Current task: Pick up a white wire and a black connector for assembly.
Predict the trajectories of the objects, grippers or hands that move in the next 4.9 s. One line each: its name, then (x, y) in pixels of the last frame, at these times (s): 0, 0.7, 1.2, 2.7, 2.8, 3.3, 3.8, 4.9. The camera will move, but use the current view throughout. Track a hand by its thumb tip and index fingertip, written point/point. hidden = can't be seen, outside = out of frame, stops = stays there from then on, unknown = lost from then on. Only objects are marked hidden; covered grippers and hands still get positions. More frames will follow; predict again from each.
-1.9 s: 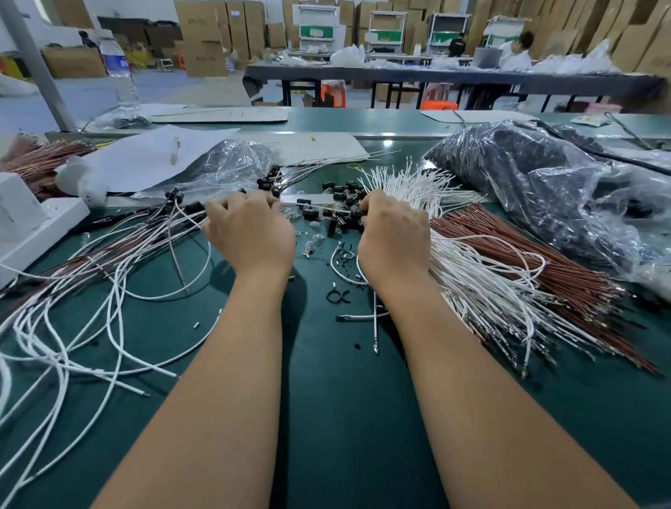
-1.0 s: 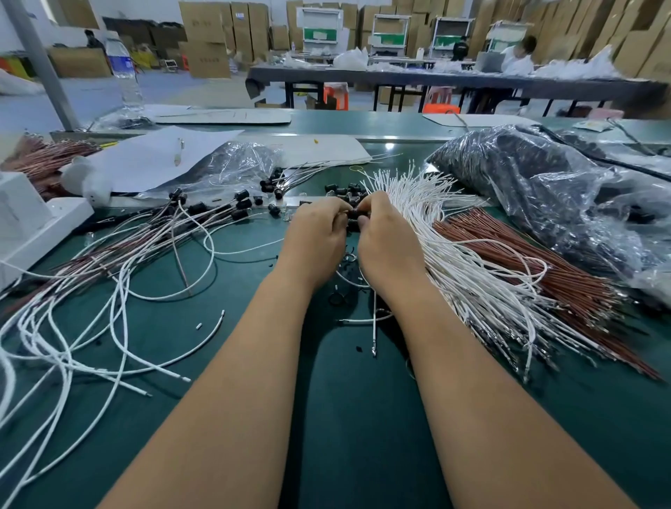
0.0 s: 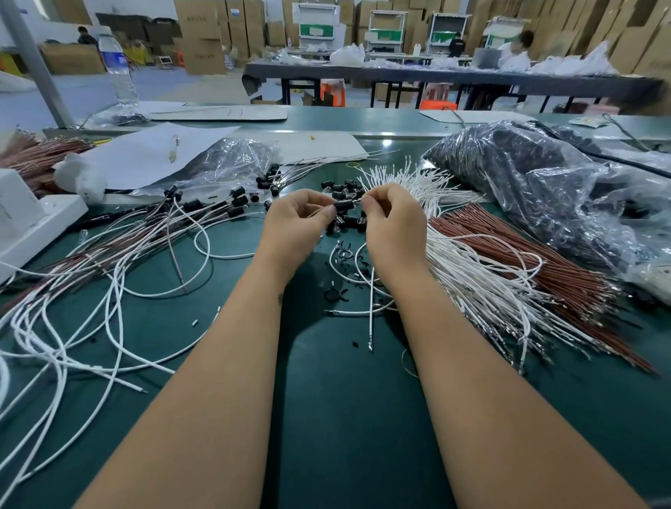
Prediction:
left hand: (333, 208)/(336, 204) (324, 204)/(332, 210) (326, 209)/(331, 208) (341, 205)/(336, 203) (347, 204)/(341, 201) (338, 210)/(342, 201) (334, 199)/(345, 196) (339, 208)/(345, 213)
right hand: (365, 195)/(361, 200) (359, 200)/(356, 202) (360, 197)/(356, 204) (352, 199)/(350, 197) (353, 197)/(351, 194) (360, 200)/(352, 197) (334, 209)/(337, 186) (349, 205)/(353, 207)

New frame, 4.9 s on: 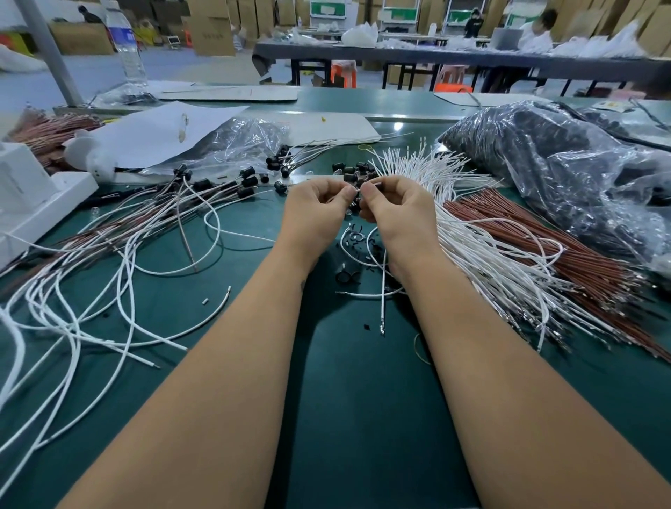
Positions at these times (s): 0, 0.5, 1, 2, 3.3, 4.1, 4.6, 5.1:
white wire: (252, 237) (255, 233) (256, 231) (250, 223) (251, 235) (237, 235) (237, 238) (240, 232)
left hand: (351, 188)/(357, 194) (355, 189)/(358, 188) (355, 191)/(362, 190) (345, 193)/(349, 192) (355, 194)/(360, 195) (341, 189)/(344, 192) (339, 189)/(343, 192) (350, 193)/(352, 190)
right hand: (362, 186)/(366, 187) (366, 181)/(370, 182) (360, 185)/(362, 188) (362, 173)/(374, 185) (356, 187)/(362, 191) (369, 187)/(363, 184) (366, 187)/(363, 184) (375, 180)/(371, 183)

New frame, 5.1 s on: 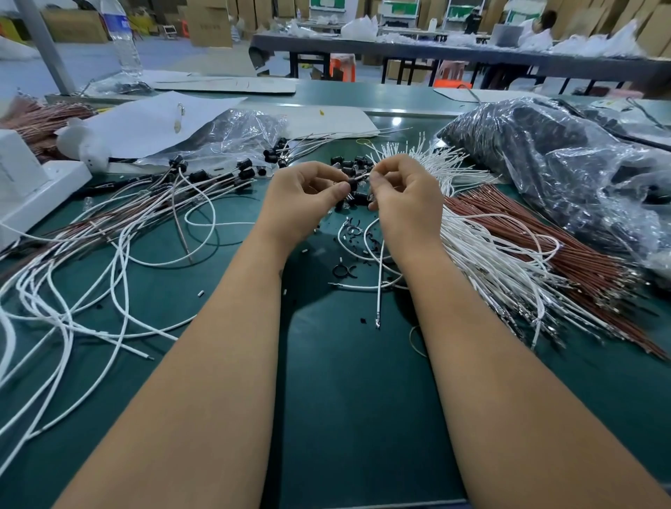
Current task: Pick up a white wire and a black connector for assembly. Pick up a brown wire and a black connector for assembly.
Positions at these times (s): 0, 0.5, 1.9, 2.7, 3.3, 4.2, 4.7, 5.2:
white wire: (237, 224) (240, 229) (243, 224) (244, 233) (256, 239) (262, 233) (261, 232) (253, 232)
black cylindrical connector: (360, 178) (358, 186) (356, 183) (361, 183) (373, 182) (385, 207) (386, 201) (372, 185)
brown wire: hidden hidden hidden hidden hidden hidden (499, 184) (456, 73)
left hand: (348, 187)/(350, 183) (343, 185)/(355, 185) (345, 188)/(345, 184) (353, 192)/(355, 191) (365, 188)/(377, 179) (375, 206)/(377, 208) (373, 202)/(376, 206) (359, 185)/(363, 189)
right hand: (373, 174)/(370, 176) (370, 178)/(368, 181) (368, 180)/(362, 180) (365, 180)/(362, 178) (378, 170)/(379, 172) (495, 214)/(496, 213) (508, 196)/(496, 191) (476, 76)/(460, 65)

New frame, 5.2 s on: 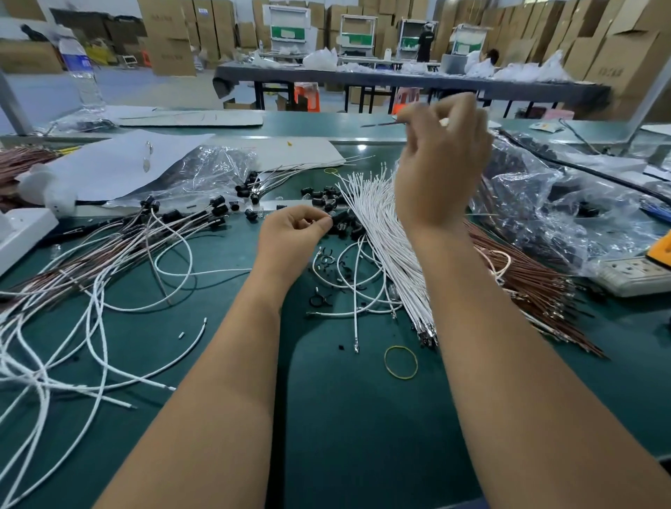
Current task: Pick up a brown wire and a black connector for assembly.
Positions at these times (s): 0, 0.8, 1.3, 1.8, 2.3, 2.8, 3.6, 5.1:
white wire: (231, 270) (213, 263) (213, 264) (223, 264) (216, 246) (228, 242) (219, 266) (219, 272)
black cylindrical connector: (340, 218) (311, 225) (310, 222) (321, 225) (326, 220) (324, 219) (314, 215) (322, 211)
brown wire: (404, 123) (342, 209) (334, 210) (331, 219) (297, 219) (311, 221) (216, 273) (217, 279)
left hand: (328, 219)/(332, 222) (297, 224)/(305, 226) (293, 221)/(302, 229) (307, 218)/(311, 224) (293, 218)/(298, 212) (306, 218)/(319, 213) (298, 223)/(306, 216) (310, 218)/(316, 226)
right hand: (420, 125)/(406, 116) (362, 208)/(349, 201) (351, 208)/(337, 203) (343, 225)/(321, 199) (330, 220)/(327, 212) (327, 221)/(324, 214) (349, 204)/(341, 211) (328, 217)/(323, 213)

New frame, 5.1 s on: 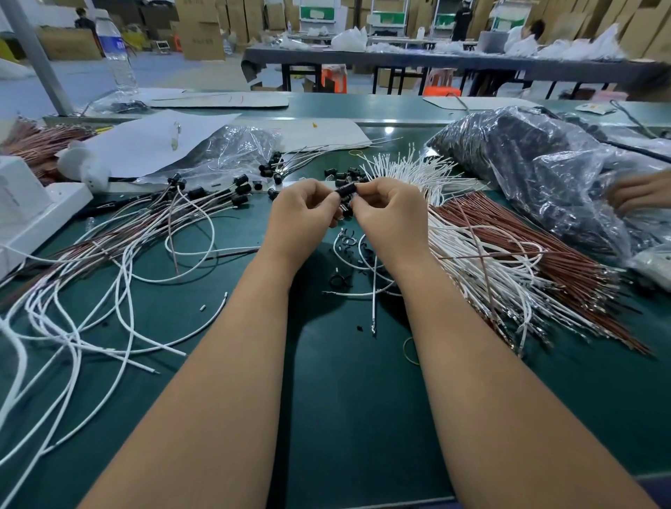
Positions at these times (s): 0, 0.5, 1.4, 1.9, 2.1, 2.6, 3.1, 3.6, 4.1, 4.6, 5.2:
white wire: (241, 249) (216, 255) (221, 252) (223, 247) (232, 242) (239, 240) stops
black cylindrical connector: (346, 190) (345, 186) (324, 172) (324, 172) (337, 188) (346, 200) (350, 199) (346, 203) (348, 210) (353, 200) (347, 205)
brown wire: (239, 255) (327, 195) (300, 189) (223, 261) (228, 257) (233, 250) (234, 251) (229, 249) (231, 248) (236, 247) (230, 247)
left hand: (333, 196)/(340, 205) (336, 202)/(342, 193) (322, 178)/(325, 174) (316, 180)/(319, 177) (329, 194)/(334, 196) (331, 204)/(337, 211) (336, 202)/(339, 210) stops
right hand: (353, 197)/(347, 192) (348, 184)/(350, 183) (332, 217)/(327, 211) (354, 184)/(353, 188) (370, 180)/(362, 181) (364, 183)/(360, 187) (358, 191)/(358, 188) (358, 197)/(354, 196) (358, 202)/(355, 203) (365, 190)/(363, 194) (359, 196)/(358, 198)

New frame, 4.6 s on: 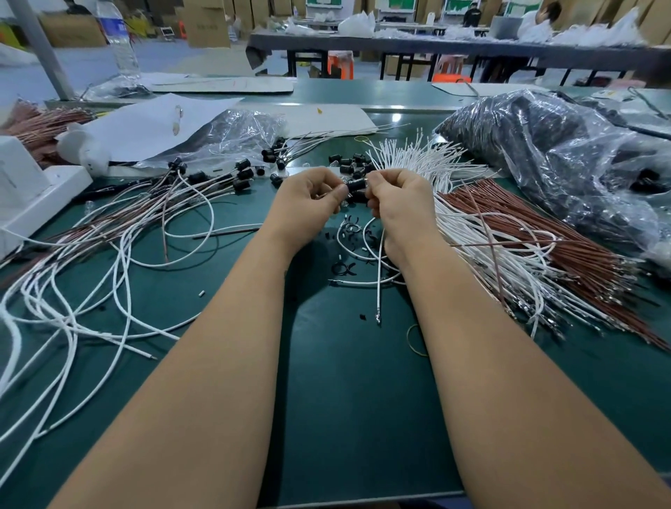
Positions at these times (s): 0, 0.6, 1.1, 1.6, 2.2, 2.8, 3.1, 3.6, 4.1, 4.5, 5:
white wire: (241, 227) (237, 226) (241, 228) (247, 226) (247, 225) (244, 221) (235, 226) (235, 230) (244, 223) (335, 198) hidden
black cylindrical connector: (356, 185) (351, 190) (356, 186) (351, 188) (355, 184) (357, 185) (348, 186) (350, 189) (354, 173) (440, 159) hidden
brown wire: (236, 232) (230, 232) (235, 231) (239, 234) (238, 235) (239, 231) (226, 234) (229, 234) (245, 233) (388, 168) hidden
left hand: (344, 190)/(344, 196) (341, 191)/(340, 198) (343, 187)/(345, 195) (339, 191)/(342, 196) (339, 188)/(346, 190) (347, 183)/(347, 190) (336, 189)/(341, 188) (336, 188)/(339, 196) (346, 178)/(354, 175) (317, 205)/(325, 222) (87, 199)/(98, 190)
right hand: (370, 175)/(368, 179) (363, 181)/(362, 183) (370, 177)/(363, 186) (378, 172)/(366, 175) (368, 173)/(366, 176) (367, 173)/(364, 183) (363, 176)/(360, 185) (360, 176)/(360, 191) (362, 167)/(364, 170) (444, 167)/(452, 161) (369, 172)/(364, 161)

